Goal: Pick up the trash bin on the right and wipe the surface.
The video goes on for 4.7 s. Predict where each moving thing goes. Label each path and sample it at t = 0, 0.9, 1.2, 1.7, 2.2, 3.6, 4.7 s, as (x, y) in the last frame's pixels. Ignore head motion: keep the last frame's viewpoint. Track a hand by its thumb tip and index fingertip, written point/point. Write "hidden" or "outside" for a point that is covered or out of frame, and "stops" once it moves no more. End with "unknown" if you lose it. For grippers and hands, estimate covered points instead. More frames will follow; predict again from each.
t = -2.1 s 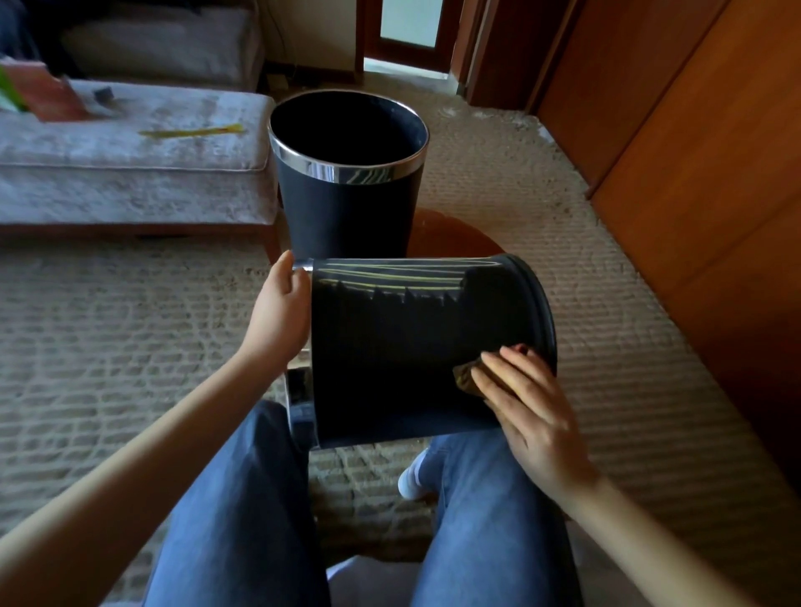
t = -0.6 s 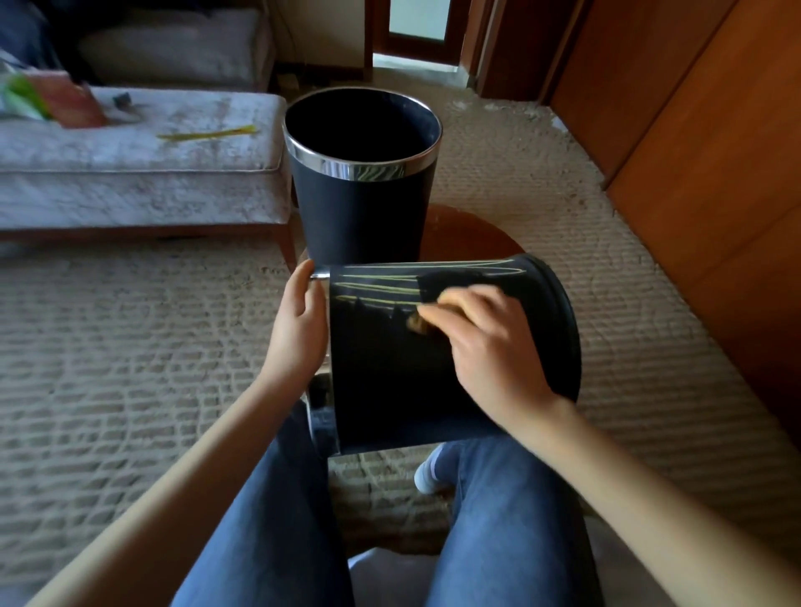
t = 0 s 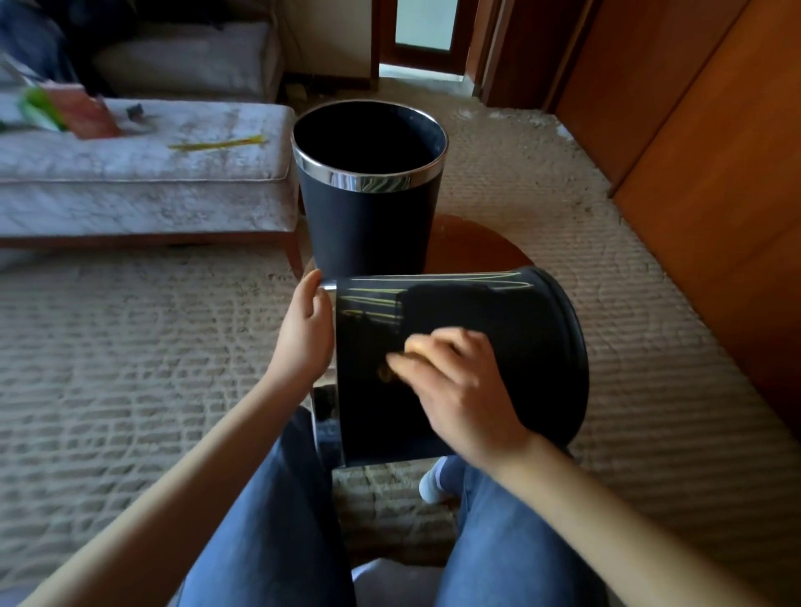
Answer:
black trash bin with chrome rim and yellow scribbles: (451, 368) (452, 377) (454, 375) (448, 373) (446, 375) (448, 351) (449, 349)
brown cloth with red trim: (390, 370) (349, 298) (366, 381) (412, 288) (571, 317) (509, 291) (483, 317)
left hand: (319, 290)/(318, 271) (316, 301)/(315, 277) (310, 302)/(316, 281) (314, 296)/(323, 310) (327, 284)/(343, 304) (332, 279)/(321, 257) (326, 278)/(322, 253)
right hand: (412, 361)/(396, 354) (373, 294)/(356, 290) (376, 378)/(354, 375) (428, 283)/(420, 261) (561, 303)/(567, 292) (539, 281)/(522, 271) (512, 327)/(488, 313)

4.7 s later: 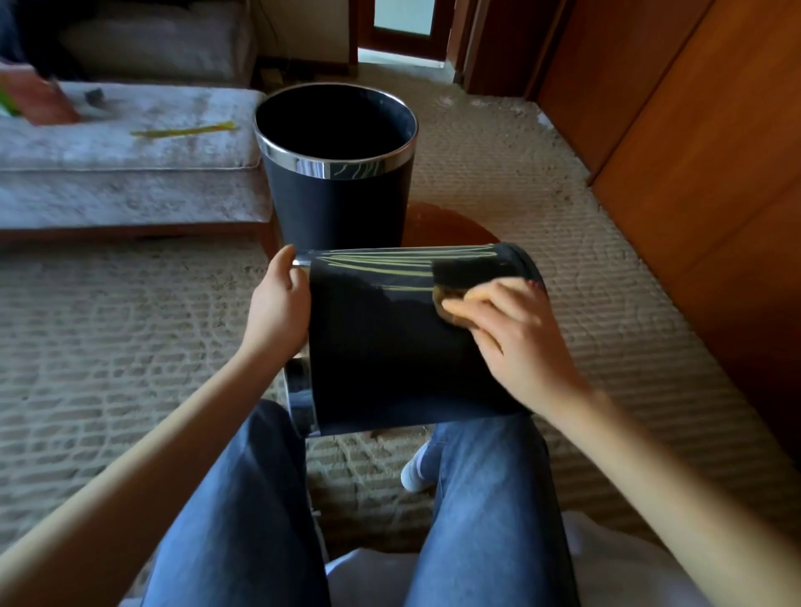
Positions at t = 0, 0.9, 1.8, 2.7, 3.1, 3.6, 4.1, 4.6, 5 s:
black trash bin with chrome rim and yellow scribbles: (419, 339) (424, 346) (425, 351) (429, 351) (429, 353) (421, 349) stops
brown cloth with red trim: (451, 305) (415, 344) (360, 268) (316, 337) (306, 266) (584, 299) (510, 357) (487, 305) (489, 358)
left hand: (291, 268)/(287, 243) (288, 290)/(286, 254) (291, 299)/(289, 263) (286, 300)/(285, 268) (287, 306)/(284, 268) (309, 264)/(321, 271) (309, 283)/(317, 276) (312, 270)/(302, 248) (317, 260)/(307, 241)
right hand: (480, 315)/(456, 302) (449, 336)/(424, 343) (396, 275)/(370, 276) (348, 343)/(321, 351) (328, 261)/(304, 262) (594, 272)/(604, 261) (499, 389)/(491, 350) (506, 301)/(494, 290) (512, 364)/(494, 346)

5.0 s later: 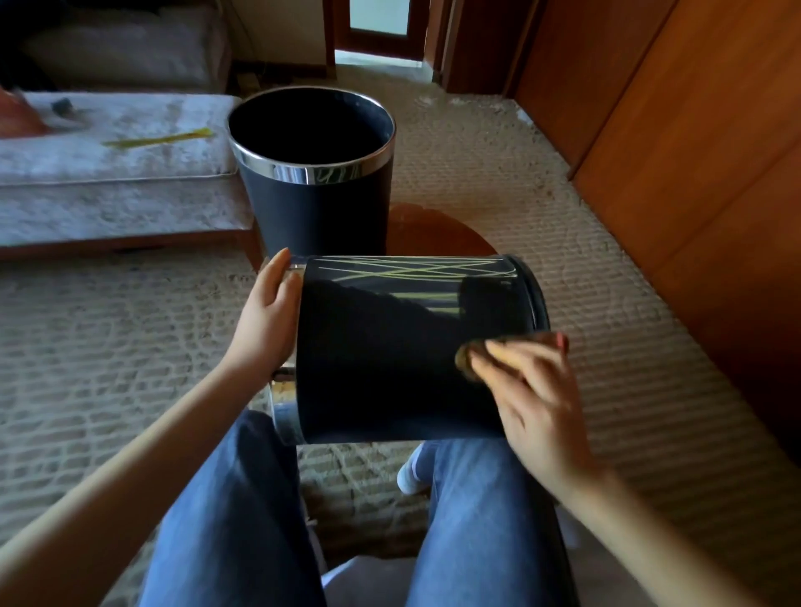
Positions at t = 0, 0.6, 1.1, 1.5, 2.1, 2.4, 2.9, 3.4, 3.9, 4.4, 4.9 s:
brown cloth with red trim: (476, 359) (457, 344) (421, 282) (401, 320) (368, 338) (349, 280) (316, 273) (446, 268) (548, 250) (598, 254) (488, 306)
left hand: (297, 267)/(286, 248) (291, 270)/(285, 249) (290, 275)/(284, 252) (286, 295)/(280, 264) (287, 290)/(282, 262) (288, 286)/(283, 259) (286, 289)/(283, 258) (304, 252)/(307, 275) (297, 259)/(314, 294) (293, 258)/(309, 289) (293, 264)/(305, 297)
right hand: (499, 364)/(480, 347) (482, 343)/(462, 333) (448, 281)/(426, 270) (431, 313)/(403, 304) (398, 331)/(368, 326) (382, 281)/(354, 278) (352, 272)/(326, 268) (468, 268)/(454, 251) (578, 241)/(591, 206) (622, 218)/(642, 217) (495, 303)/(507, 289)

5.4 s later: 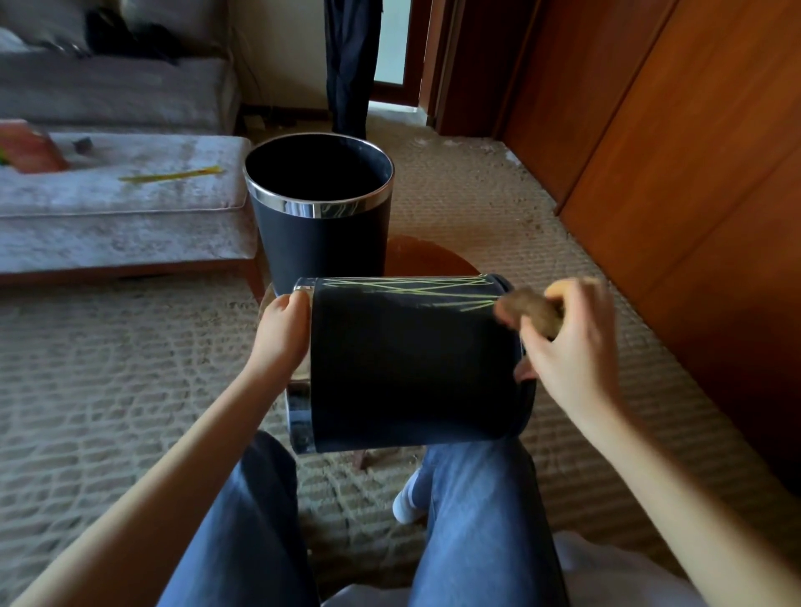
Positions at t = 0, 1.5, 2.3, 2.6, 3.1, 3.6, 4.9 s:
brown cloth with red trim: (531, 315) (478, 322) (438, 307) (444, 315) (410, 297) (418, 347) (379, 372)
left hand: (298, 291)/(314, 314) (308, 277)/(315, 301) (306, 292)/(319, 320) (305, 286)/(309, 314) (304, 306)/(303, 341) (301, 297)/(311, 326) (293, 313)/(319, 336)
right hand: (532, 324)/(547, 306) (481, 335)/(472, 313) (443, 313)/(434, 296) (452, 332)/(444, 305) (409, 292)/(402, 295) (430, 367)/(412, 341) (372, 397)/(344, 378)

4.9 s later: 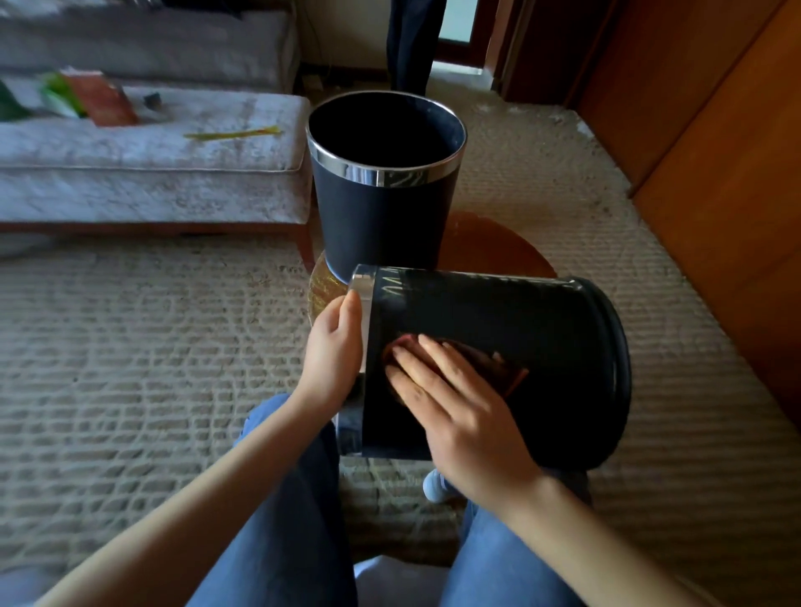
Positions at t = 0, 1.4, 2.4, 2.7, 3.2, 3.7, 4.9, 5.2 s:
black trash bin with chrome rim and yellow scribbles: (482, 367) (469, 373) (458, 340) (458, 341) (459, 339) (460, 337) (465, 345) (468, 349)
brown cloth with red trim: (438, 363) (541, 283) (557, 366) (554, 294) (525, 347) (509, 327) (477, 299) (488, 354)
left hand: (350, 289)/(375, 316) (371, 264)/(366, 259) (349, 246)/(350, 286) (352, 255)/(348, 299) (353, 246)/(357, 270) (352, 250)/(358, 278) (351, 266)/(355, 306) (350, 267)/(356, 307)
right hand: (429, 389)/(399, 365) (532, 258)/(539, 235) (563, 396)/(554, 358) (580, 318)/(558, 285) (529, 377)/(517, 350) (520, 352)/(501, 333) (497, 316)/(470, 302) (466, 368)/(442, 359)

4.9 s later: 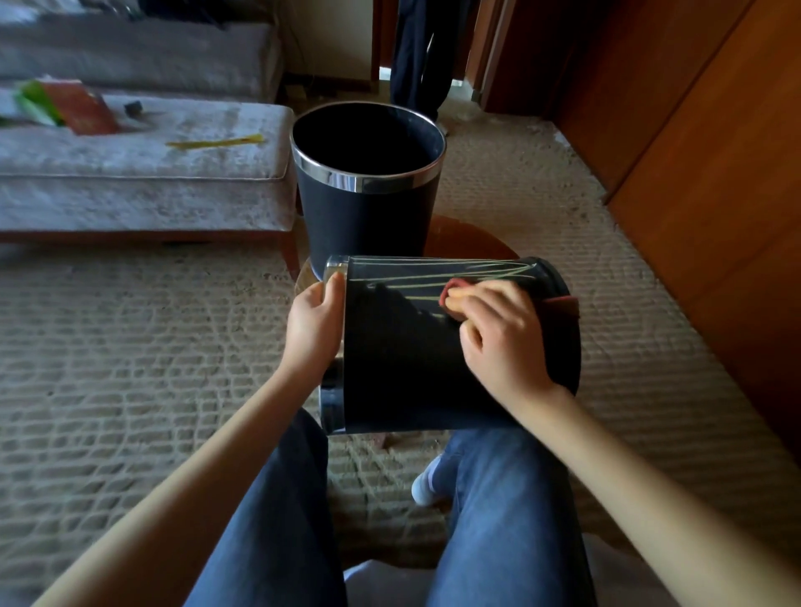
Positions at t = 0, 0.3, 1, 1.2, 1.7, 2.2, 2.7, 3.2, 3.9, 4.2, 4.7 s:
brown cloth with red trim: (458, 299) (469, 351) (418, 317) (418, 281) (391, 283) (367, 313) (416, 328) (574, 348) (624, 281) (542, 317) (533, 313)
left hand: (336, 270)/(341, 309) (334, 270)/(341, 310) (336, 272)/(338, 314) (333, 280)/(333, 320) (324, 292)/(340, 327) (322, 290)/(340, 325) (323, 289)/(342, 322) (344, 261)/(351, 285) (334, 271)/(341, 300) (332, 277)/(341, 298) (336, 269)/(338, 302)
right hand: (477, 315)/(451, 302) (448, 364)/(425, 357) (438, 325)/(408, 316) (438, 296)/(411, 285) (411, 300)/(384, 291) (387, 334)/(359, 322) (368, 365)/(344, 359) (606, 289)/(591, 272) (617, 269)/(642, 274) (522, 325)/(550, 293) (542, 303)/(537, 290)

